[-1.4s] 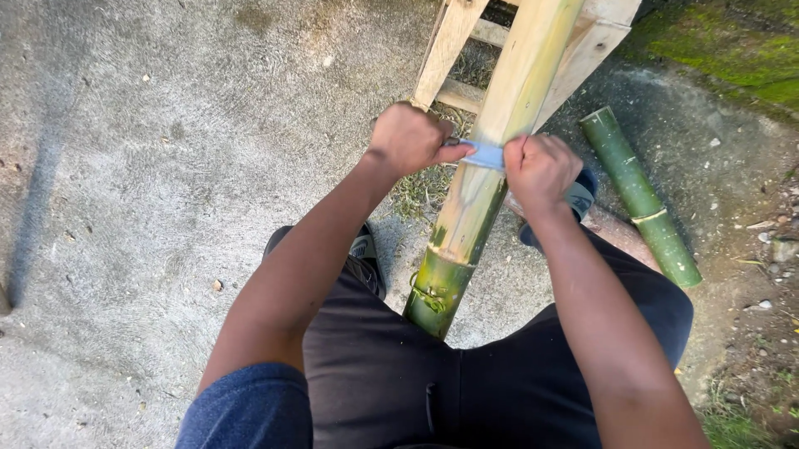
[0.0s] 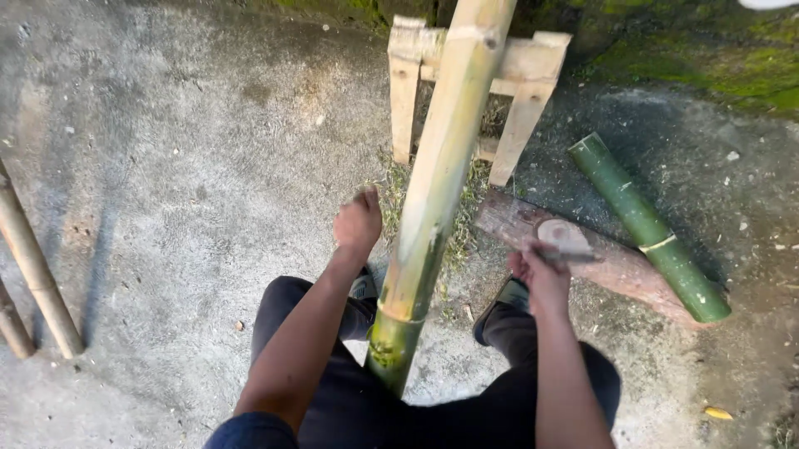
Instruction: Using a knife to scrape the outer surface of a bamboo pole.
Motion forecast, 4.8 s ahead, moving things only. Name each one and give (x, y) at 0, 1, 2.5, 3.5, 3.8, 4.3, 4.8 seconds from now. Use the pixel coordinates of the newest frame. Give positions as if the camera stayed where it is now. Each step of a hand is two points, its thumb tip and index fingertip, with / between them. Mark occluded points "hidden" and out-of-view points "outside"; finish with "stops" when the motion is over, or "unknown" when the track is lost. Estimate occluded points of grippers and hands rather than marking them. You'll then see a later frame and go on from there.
knife with wooden handle: (549, 254) (538, 202) hidden (460, 204) (443, 187) (442, 187) (440, 195)
long partly scraped bamboo pole: (434, 187) (448, 160) (468, 193) (452, 236) stops
left hand: (387, 196)/(376, 196) (440, 279)/(439, 238) (539, 151)/(547, 136) (448, 217)/(406, 207) (475, 199)/(428, 194) (476, 200)/(435, 196) (472, 208)/(433, 203)
right hand: (529, 250)/(525, 246) (536, 220)/(535, 189) (517, 245)/(511, 242) (512, 175)/(519, 204) (503, 160)/(504, 186) (499, 163)/(499, 187) (493, 171)/(496, 191)

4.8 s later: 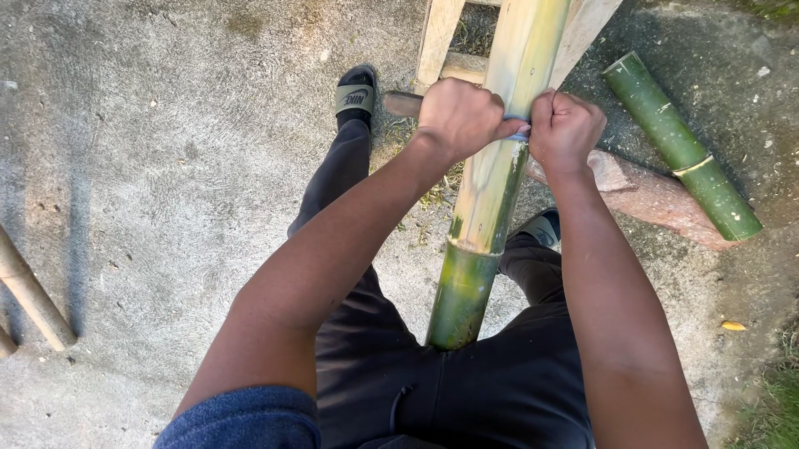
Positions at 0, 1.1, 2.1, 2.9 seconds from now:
knife with wooden handle: (482, 121) (470, 232) (489, 105) (487, 115)
left hand: (523, 133)/(473, 130) (500, 244)/(458, 233) (529, 109)/(480, 104) (525, 117)/(476, 117)
right hand: (547, 91)/(547, 117) (521, 207)/(521, 231) (553, 70)/(550, 102) (545, 80)/(545, 109)

